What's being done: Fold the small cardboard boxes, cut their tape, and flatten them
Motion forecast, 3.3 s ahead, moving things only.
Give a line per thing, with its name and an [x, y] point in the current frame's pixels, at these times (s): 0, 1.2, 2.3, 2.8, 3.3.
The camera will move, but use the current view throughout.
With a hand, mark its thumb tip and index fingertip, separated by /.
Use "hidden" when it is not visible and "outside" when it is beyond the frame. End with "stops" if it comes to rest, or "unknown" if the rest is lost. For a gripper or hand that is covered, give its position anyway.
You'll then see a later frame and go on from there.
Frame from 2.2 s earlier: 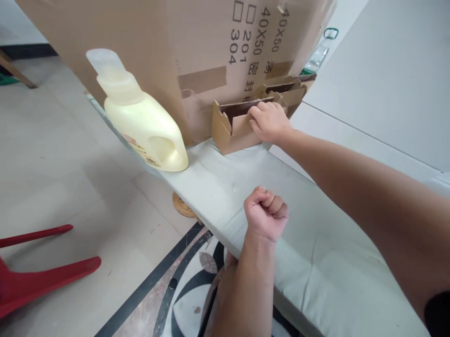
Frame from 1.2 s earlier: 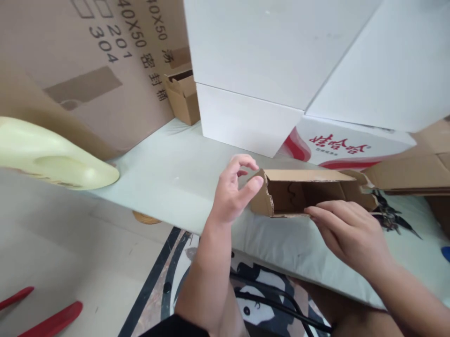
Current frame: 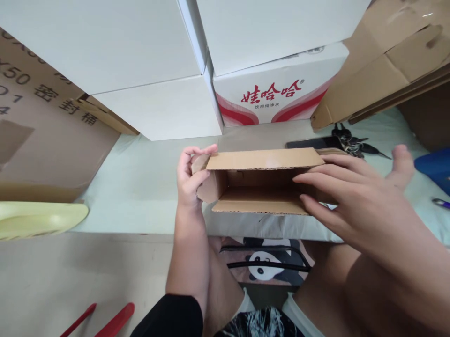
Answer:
small taped cardboard box: [260, 182] [270, 169] [261, 153] [262, 155] [264, 160]
left hand: [212, 172]/[201, 156] [233, 167]/[226, 148] [218, 153]/[221, 148] [231, 166]/[220, 147] [233, 170]/[223, 153]
right hand: [303, 191]/[295, 186] [314, 164]/[309, 154] [292, 168]/[296, 159] [293, 161]/[305, 140] unknown

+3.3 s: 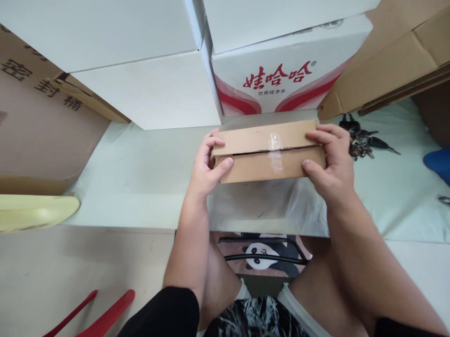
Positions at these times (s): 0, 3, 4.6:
small taped cardboard box: [267, 153] [267, 180] [279, 177]

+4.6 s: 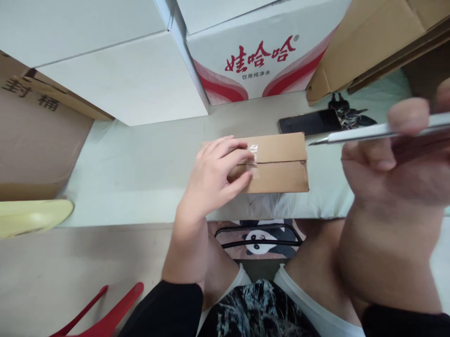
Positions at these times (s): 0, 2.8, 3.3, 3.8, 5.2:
small taped cardboard box: [262, 164] [261, 165] [260, 164] [258, 175] [255, 164]
white pen-style cutter: [383, 131] hidden [371, 155] [303, 146] hidden
left hand: [248, 170]/[252, 161] [248, 171]/[253, 157] [245, 170]/[248, 155] [228, 160]/[232, 158] [197, 140]/[209, 146]

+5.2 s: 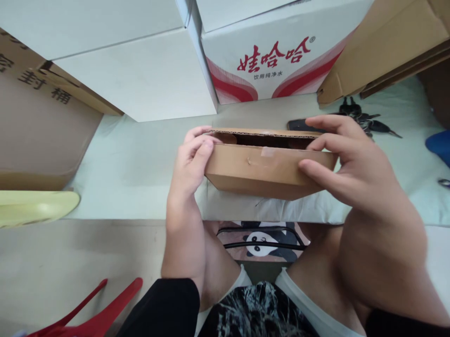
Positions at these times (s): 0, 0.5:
small taped cardboard box: [267, 164] [263, 181]
left hand: [210, 137]/[220, 144] [226, 163]/[231, 153]
right hand: [299, 161]/[303, 165] [292, 183]/[282, 186]

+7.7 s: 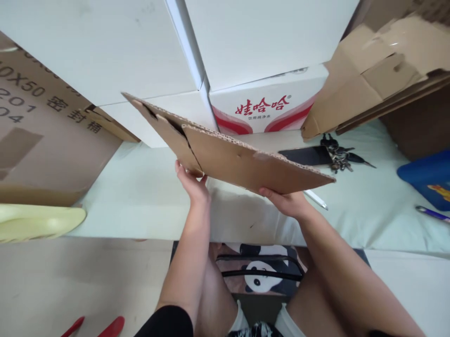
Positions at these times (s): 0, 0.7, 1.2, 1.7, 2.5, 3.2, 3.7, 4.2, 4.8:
small taped cardboard box: [232, 154] outside [414, 61] [381, 65] [368, 73] [358, 85] [358, 85] hidden hidden
left hand: [178, 164]/[181, 158] [292, 174]/[280, 151] [366, 136]/[376, 91] [347, 109]/[351, 81] [335, 119]/[328, 105] [319, 137]/[315, 127] [244, 178]/[245, 183] [187, 172]/[195, 174] [118, 209]/[124, 208]
right hand: [259, 189]/[255, 184] [404, 129]/[391, 128] [337, 140]/[334, 122] [330, 150]/[330, 136] [325, 150]/[324, 142] [329, 148]/[325, 142] [283, 170]/[280, 167] [248, 202]/[247, 194] [207, 190]/[206, 187]

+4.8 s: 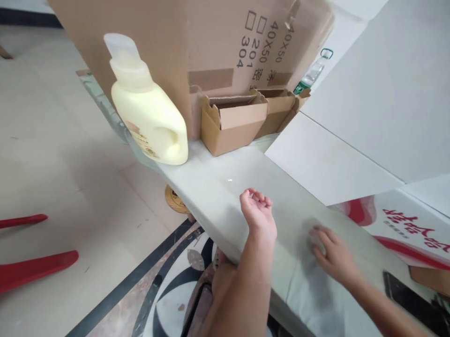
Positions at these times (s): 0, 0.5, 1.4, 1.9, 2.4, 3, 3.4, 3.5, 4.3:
small brown cardboard box: [234, 123] [231, 125] [329, 212] [436, 317] outside [432, 324] [398, 307] [399, 307] [427, 319]
left hand: [248, 191]/[251, 194] [234, 190]/[238, 193] [277, 195]/[282, 202] [426, 289]/[421, 279] outside/[421, 277] outside/[394, 270] [399, 287]/[397, 268] [397, 286]/[396, 267] [414, 300]/[402, 266]
right hand: [313, 241]/[307, 233] [244, 134]/[236, 106] [359, 233]/[356, 234] outside outside outside unknown

